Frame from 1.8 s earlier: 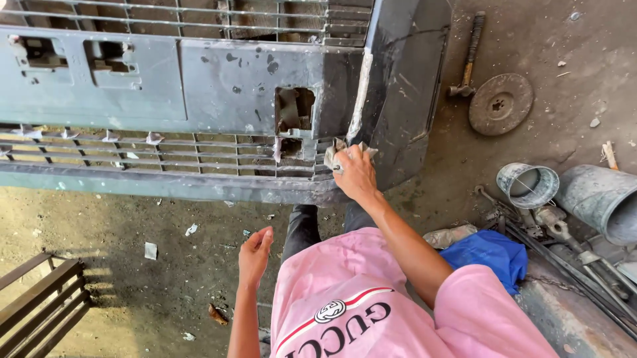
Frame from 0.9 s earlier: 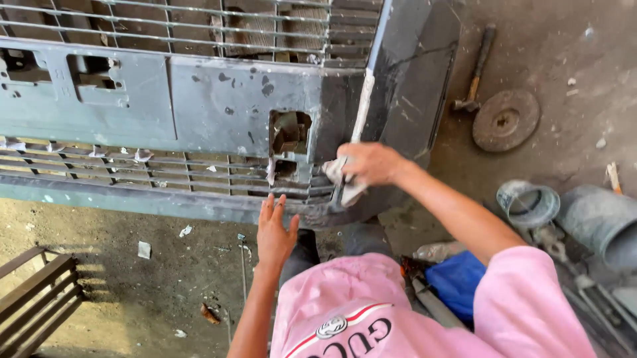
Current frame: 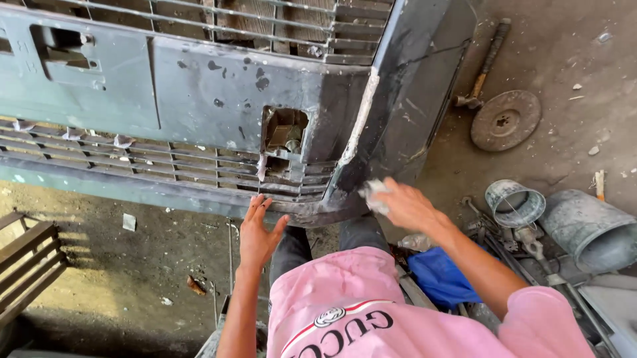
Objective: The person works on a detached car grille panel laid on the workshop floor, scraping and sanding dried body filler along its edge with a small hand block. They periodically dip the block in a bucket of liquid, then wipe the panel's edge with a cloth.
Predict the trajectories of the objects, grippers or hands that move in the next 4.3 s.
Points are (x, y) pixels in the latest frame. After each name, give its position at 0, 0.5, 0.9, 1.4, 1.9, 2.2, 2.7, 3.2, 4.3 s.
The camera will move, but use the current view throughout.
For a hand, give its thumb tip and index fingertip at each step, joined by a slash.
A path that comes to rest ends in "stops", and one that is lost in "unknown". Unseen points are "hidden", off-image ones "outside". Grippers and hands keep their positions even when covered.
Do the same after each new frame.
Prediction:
crumpled grey-white cloth: (376, 196) (462, 15) (328, 236) (363, 164) (336, 191) (409, 95) (346, 206) (345, 191) (347, 189)
left hand: (286, 218)/(268, 201) (286, 218)/(268, 203) (307, 211)/(294, 191) (313, 200)/(332, 186) (294, 207)/(299, 203) (290, 211)/(294, 206) (299, 204)/(301, 199) (318, 208)/(333, 191) (273, 216)/(277, 210)
right hand: (383, 217)/(369, 209) (448, 14)/outside (341, 243)/(324, 220) (372, 169)/(362, 133) (345, 200)/(334, 184) (408, 103)/(406, 98) (347, 218)/(347, 206) (349, 208)/(348, 177) (340, 206)/(339, 191)

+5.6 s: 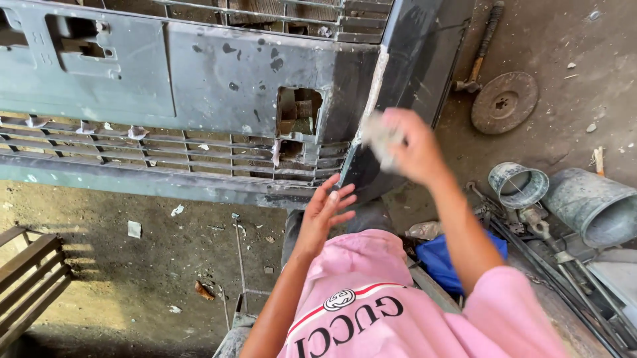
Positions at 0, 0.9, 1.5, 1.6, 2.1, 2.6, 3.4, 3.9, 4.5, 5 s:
crumpled grey-white cloth: (383, 139) (350, 180) outside (401, 3) (367, 143) (442, 1) (370, 76) (344, 189) (335, 43) (374, 60)
left hand: (334, 194)/(337, 179) (351, 188)/(345, 176) (358, 197)/(348, 178) (351, 202)/(341, 186) (350, 205)/(345, 191) (337, 206)/(331, 198) (329, 208)/(325, 202) (328, 188)/(324, 175) (277, 221)/(282, 213) (268, 208)/(274, 202)
right hand: (389, 145)/(385, 119) (382, 187)/(386, 148) (414, 8)/outside (398, 30)/outside (376, 152)/(363, 138) (448, 2)/outside (373, 103)/(374, 69) (363, 190)/(362, 157) (314, 59)/(322, 42) (376, 84)/(364, 65)

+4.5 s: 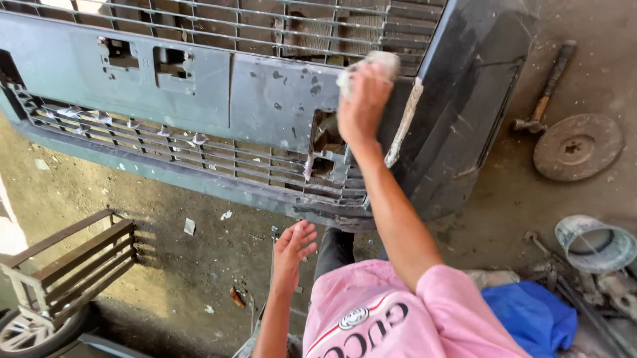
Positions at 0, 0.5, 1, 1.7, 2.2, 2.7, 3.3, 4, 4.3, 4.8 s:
crumpled grey-white cloth: (368, 72) (404, 88) (222, 64) (254, 95) (300, 122) (214, 133) (309, 161) (331, 90) (340, 172) (399, 129)
left hand: (298, 228)/(306, 222) (294, 216)/(301, 212) (225, 209)/(235, 204) (217, 212)/(228, 207) (214, 214)/(224, 209) (202, 215)/(213, 211) (226, 204)/(236, 197) (353, 118)/(366, 82) (363, 196)/(370, 183) (410, 152)/(419, 126)
right hand: (348, 85)/(355, 70) (406, 110)/(395, 92) (218, 83)/(219, 63) (240, 118)/(239, 112) (304, 144)/(294, 130) (208, 154)/(199, 147) (308, 181)/(305, 167) (391, 262)/(401, 252) (410, 278)/(416, 272) (460, 281)/(460, 275)

